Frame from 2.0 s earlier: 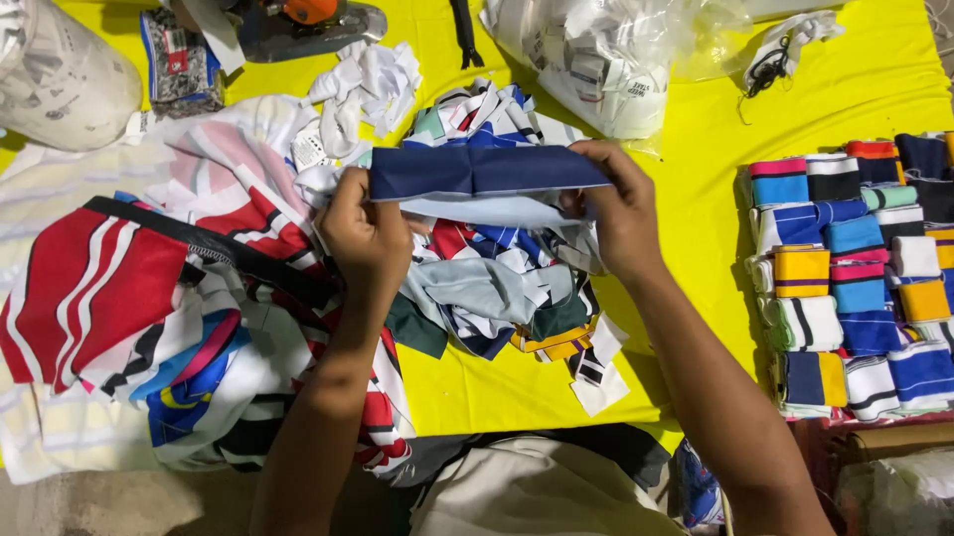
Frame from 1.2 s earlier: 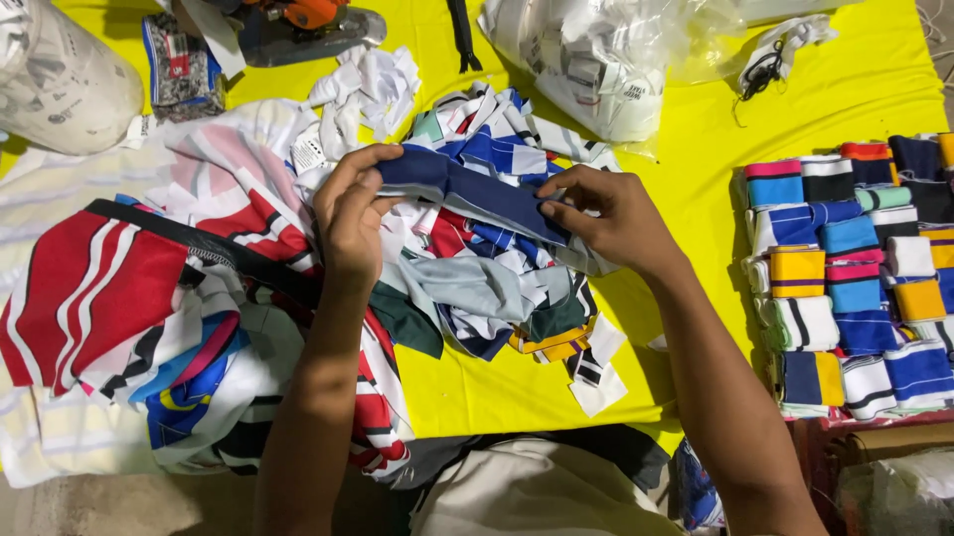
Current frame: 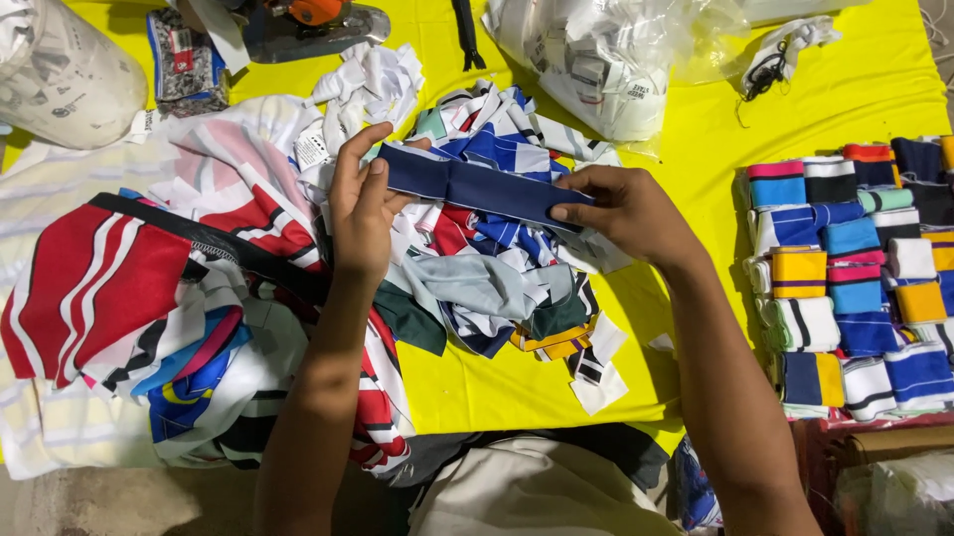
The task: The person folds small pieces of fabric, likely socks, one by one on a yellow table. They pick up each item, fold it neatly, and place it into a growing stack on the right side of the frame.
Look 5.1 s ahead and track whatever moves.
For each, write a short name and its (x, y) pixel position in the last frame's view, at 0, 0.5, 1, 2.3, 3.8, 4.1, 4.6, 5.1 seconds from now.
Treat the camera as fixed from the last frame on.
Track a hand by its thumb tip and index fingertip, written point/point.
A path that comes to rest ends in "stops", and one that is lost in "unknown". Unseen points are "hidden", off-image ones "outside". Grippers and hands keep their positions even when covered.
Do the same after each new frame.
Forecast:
navy fabric strip: (484, 188) (500, 187) (560, 228) (530, 224) (517, 211) (542, 232) (537, 214) (525, 204)
left hand: (378, 162)/(385, 125) (421, 202)/(433, 180) (555, 249)/(546, 233) (498, 198)/(524, 183) (512, 199)/(522, 185) (511, 217)/(527, 206) (516, 206)/(528, 198) (518, 207)/(518, 196)
right hand: (563, 215)/(553, 189) (575, 198)/(565, 176) (581, 236)/(609, 172) (556, 198)/(531, 202) (525, 212)/(521, 197) (572, 204)/(557, 197) (555, 208)/(550, 156) (535, 220)/(531, 184)

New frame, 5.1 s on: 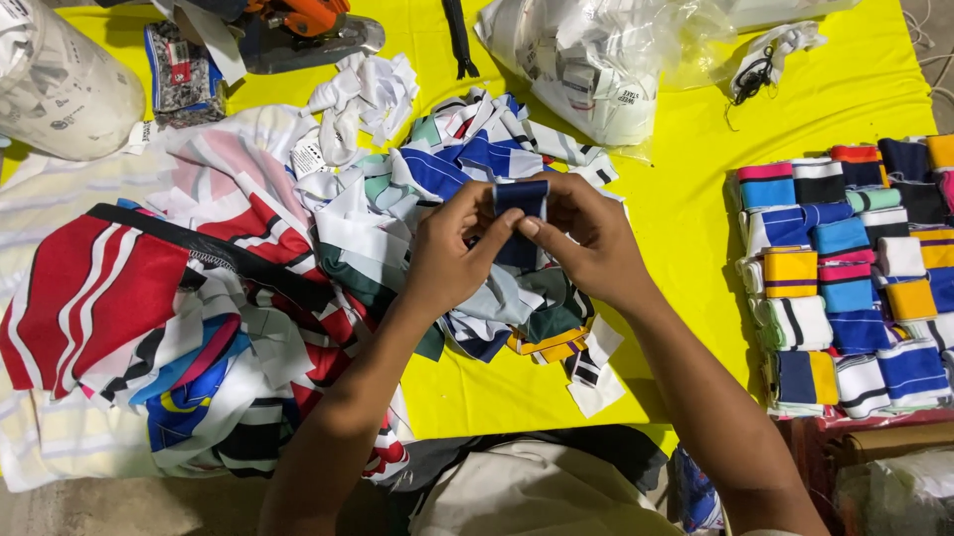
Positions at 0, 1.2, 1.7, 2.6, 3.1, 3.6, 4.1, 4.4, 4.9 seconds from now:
navy fabric strip: (519, 208) (522, 206) (519, 223) (717, 271) outside (928, 335) (945, 340) (946, 347) (944, 328)
left hand: (512, 212)/(512, 201) (505, 212)/(509, 199) (489, 215)/(507, 206) (764, 264)/(752, 252) outside outside outside (931, 383)/outside (890, 324)/(949, 305)
right hand: (529, 225)/(523, 189) (534, 214)/(529, 196) (562, 219)/(528, 202) (763, 279)/(799, 253) outside outside outside outside outside

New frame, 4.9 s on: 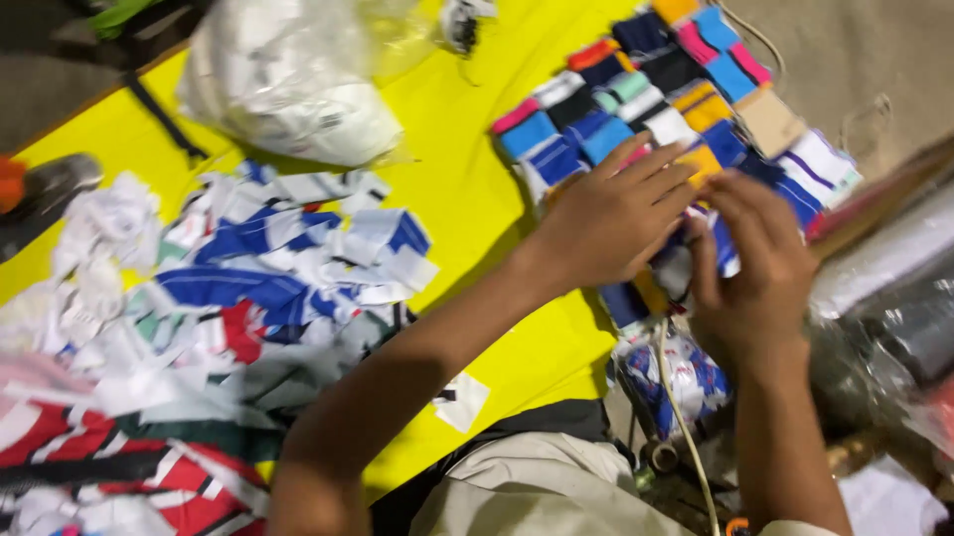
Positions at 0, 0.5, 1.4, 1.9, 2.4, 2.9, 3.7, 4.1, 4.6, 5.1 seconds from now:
royal blue fabric strip with white lines and pale backing: (388, 246) (381, 231) (267, 303) (271, 313) (323, 312) (322, 312) (320, 316) (316, 304) (313, 304) (307, 306)
left hand: (668, 221)/(701, 183) (332, 259)/(333, 250) (72, 471)/(156, 422) (208, 447)/(250, 430) (230, 329)/(262, 323) (248, 340)/(252, 324) (254, 355)/(239, 342) (232, 341)/(228, 333) (244, 343)/(239, 335) (236, 344)/(232, 337)
right hand: (702, 217)/(704, 190) (396, 260)/(380, 235) (173, 241)/(126, 247) (192, 301)/(161, 302) (314, 326)/(287, 328) (304, 324)/(280, 306) (303, 321)/(272, 316) (306, 321)/(272, 296) (296, 318)/(265, 313) (286, 326)/(253, 311)

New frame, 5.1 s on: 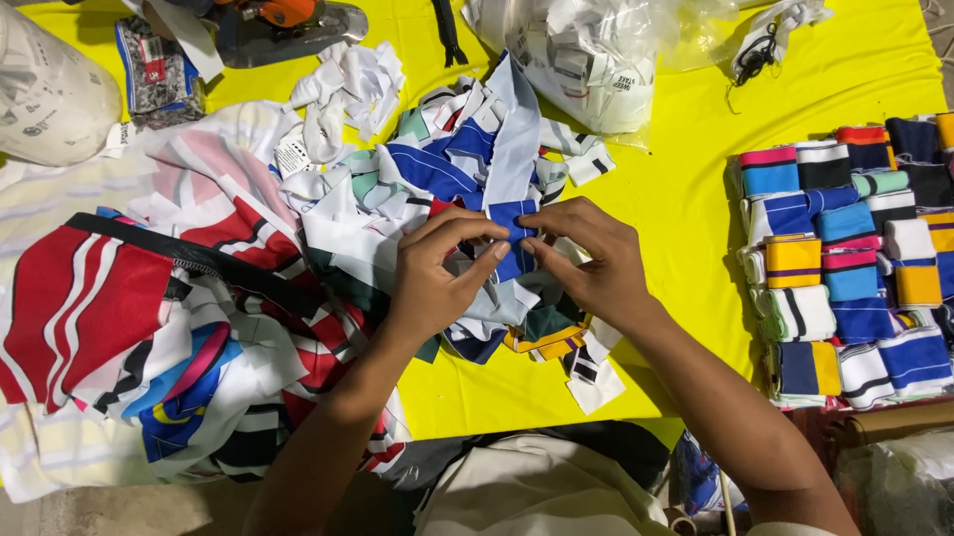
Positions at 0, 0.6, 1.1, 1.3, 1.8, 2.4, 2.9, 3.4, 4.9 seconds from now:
left hand: (506, 238)/(509, 231) (512, 246)/(510, 243) (493, 228)/(495, 224) (497, 229)/(505, 233) (504, 233)/(505, 218) (509, 242)/(513, 226) (506, 247)/(510, 237) (505, 242)/(497, 210) (495, 231)/(501, 222)
right hand: (527, 244)/(520, 217) (530, 245)/(517, 232) (522, 241)/(506, 207) (525, 242)/(516, 221) (528, 246)/(523, 202) (524, 245)/(519, 219) (517, 249)/(511, 229) (535, 239)/(529, 200) (526, 243)/(519, 195)

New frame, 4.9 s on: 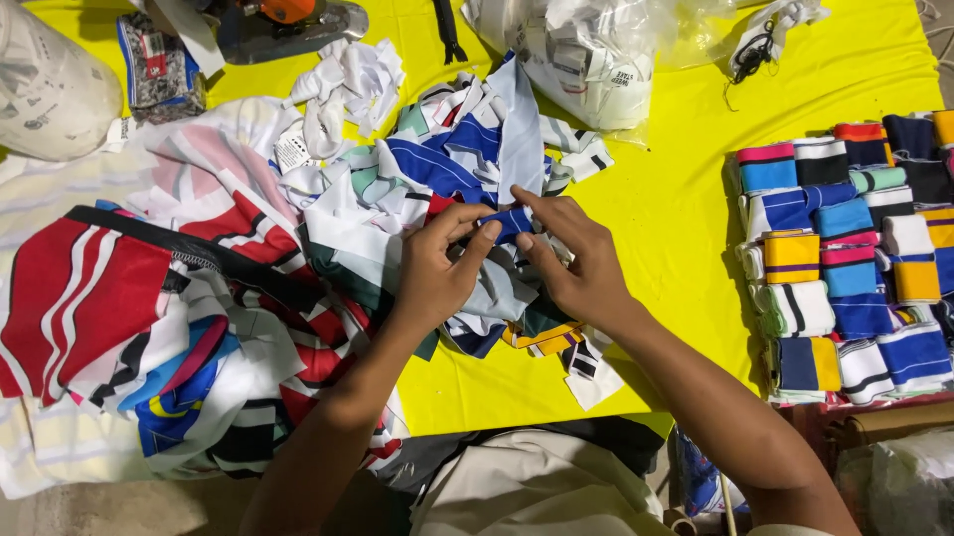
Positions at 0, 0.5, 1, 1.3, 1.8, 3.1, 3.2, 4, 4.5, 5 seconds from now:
royal blue fabric strip with white lines and pale backing: (507, 225) (509, 219) (512, 218) (508, 221) (521, 236) (515, 229) (514, 230) (516, 227) (520, 244) (523, 248)
left hand: (492, 224)/(497, 216) (503, 236)/(493, 197) (505, 225)/(518, 207) (501, 229)/(512, 211) (511, 242)/(521, 235) (500, 230)/(511, 221) (501, 233)/(506, 224) (497, 230)/(508, 226) (512, 252)/(513, 239) (517, 251)/(515, 243)
right hand: (522, 237)/(515, 188) (535, 229)/(544, 202) (524, 237)/(520, 209) (524, 239)/(517, 221) (534, 244)/(528, 231) (522, 239)/(516, 217) (524, 239)/(520, 224) (521, 237)/(513, 218) (571, 243)/(564, 219) (620, 325)/(626, 320)

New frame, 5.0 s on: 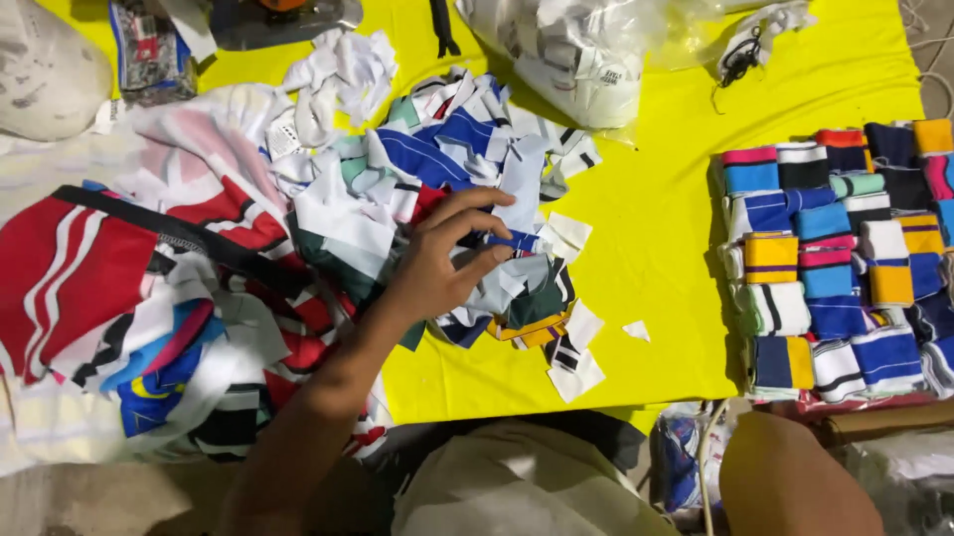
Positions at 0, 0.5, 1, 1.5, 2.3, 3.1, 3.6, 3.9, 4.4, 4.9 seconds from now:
royal blue fabric strip with white lines and pale backing: (516, 241) (512, 234) (500, 214) (506, 218) (512, 221) (510, 227) (517, 232) (517, 221) (517, 237) (512, 240)
left hand: (510, 245)/(508, 237) (506, 238)/(510, 223) (494, 226)/(486, 183) (492, 231)/(496, 212) (505, 239)/(501, 210) (497, 233)/(503, 214) (510, 243)/(512, 221) (501, 240)/(496, 220) (501, 240)/(510, 222) (496, 237)/(500, 227)
right hand: (609, 321)/(615, 316) (525, 301)/(524, 252) (530, 233)/(549, 216) (516, 246)/(509, 219) (526, 229)/(515, 207) (515, 238)/(513, 209) (523, 235)/(516, 218) (532, 232)/(534, 195) (529, 236)/(526, 217) (519, 245)/(516, 228)

